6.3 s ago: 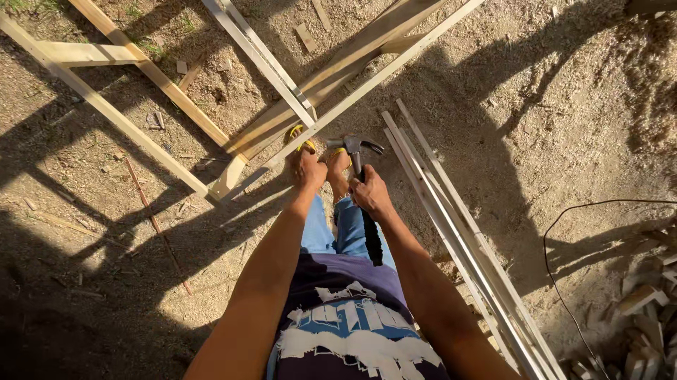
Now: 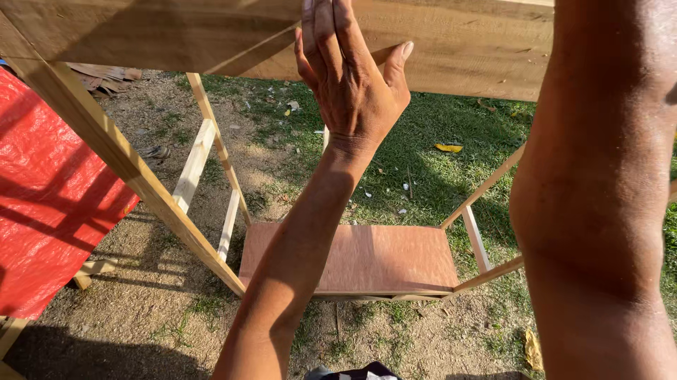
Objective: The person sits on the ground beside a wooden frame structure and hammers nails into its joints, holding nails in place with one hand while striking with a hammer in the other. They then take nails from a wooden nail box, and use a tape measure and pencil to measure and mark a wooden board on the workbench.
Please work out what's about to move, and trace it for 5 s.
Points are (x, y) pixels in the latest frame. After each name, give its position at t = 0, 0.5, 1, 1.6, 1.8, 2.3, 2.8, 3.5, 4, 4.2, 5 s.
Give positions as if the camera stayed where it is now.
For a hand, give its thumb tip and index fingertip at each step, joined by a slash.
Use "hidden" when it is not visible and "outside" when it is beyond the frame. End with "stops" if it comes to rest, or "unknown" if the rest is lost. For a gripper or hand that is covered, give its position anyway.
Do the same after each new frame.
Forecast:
black claw hammer: hidden hidden outside outside (526, 354) (433, 309) (383, 278) (403, 288) stops

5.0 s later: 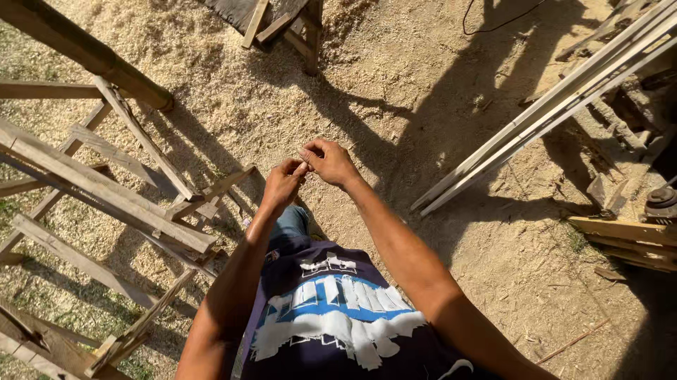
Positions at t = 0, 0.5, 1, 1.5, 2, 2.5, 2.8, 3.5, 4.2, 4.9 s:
wooden three-compartment nail box: hidden outside outside outside (140, 85) (218, 331) outside outside outside outside
left hand: (307, 161)/(310, 165) (277, 11)/(280, 20) outside outside (192, 127)/(227, 138) (278, 307)/(292, 295) (275, 366)/(283, 348) outside outside outside
right hand: (299, 152)/(301, 152) outside outside outside (160, 65)/(180, 80) (227, 313)/(218, 299) outside outside outside outside

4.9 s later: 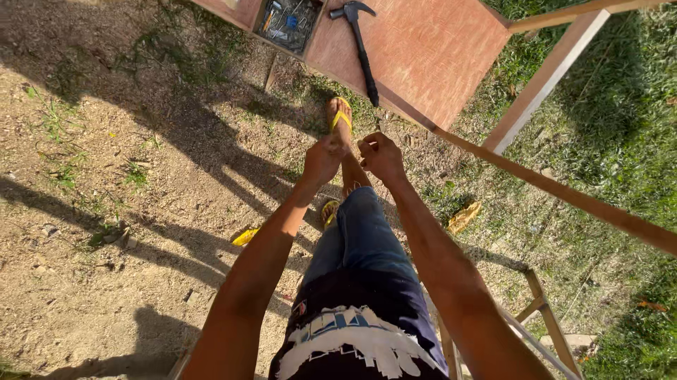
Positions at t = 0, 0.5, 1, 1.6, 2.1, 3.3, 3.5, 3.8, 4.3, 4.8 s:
left hand: (350, 145)/(343, 133) (440, 249)/(437, 235) (636, 233)/(618, 219) outside outside outside outside outside outside outside
right hand: (354, 137)/(358, 137) (486, 249)/(478, 244) outside outside outside outside outside outside outside outside

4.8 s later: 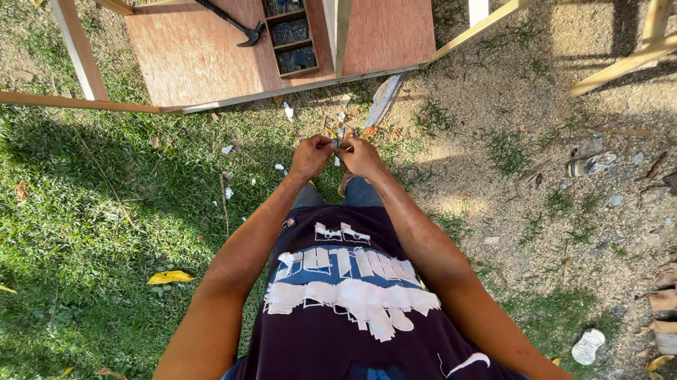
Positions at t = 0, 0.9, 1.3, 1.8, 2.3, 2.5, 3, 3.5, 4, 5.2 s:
teal and black tape measure: (330, 147) (330, 147) (330, 147) (330, 147) (330, 147) (330, 147) (330, 147) (330, 147) hidden (303, 95)
orange pencil: hidden hidden hidden hidden hidden hidden (331, 133) (331, 133) hidden (331, 73)
left hand: (335, 142)/(331, 139) (347, 127)/(343, 128) (316, 117)/(314, 117) (275, 132)/(273, 130) (297, 129)/(293, 126) (306, 120)/(302, 118) (329, 112)/(322, 108) (329, 120)/(325, 119) (341, 159)/(324, 136) (313, 85)/(298, 79)
right hand: (333, 149)/(337, 148) (346, 132)/(350, 130) (311, 117)/(318, 120) (276, 135)/(281, 143) (310, 129)/(314, 133) (332, 116)/(337, 118) (338, 116)/(342, 108) (336, 125)/(335, 122) (336, 147)/(335, 144) (336, 83)/(340, 79)

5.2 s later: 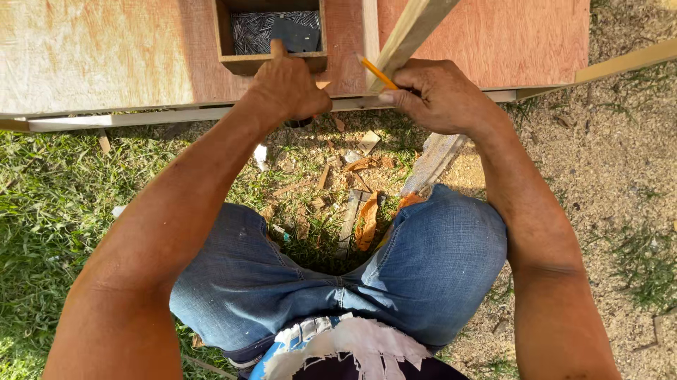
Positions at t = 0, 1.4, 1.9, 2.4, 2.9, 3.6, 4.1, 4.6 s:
teal and black tape measure: (299, 119) (341, 9) outside outside outside outside outside outside
left hand: (323, 102)/(293, 89) (330, 43)/(297, 33) outside unknown
right hand: (382, 100)/(388, 94) outside/(385, 5) outside unknown

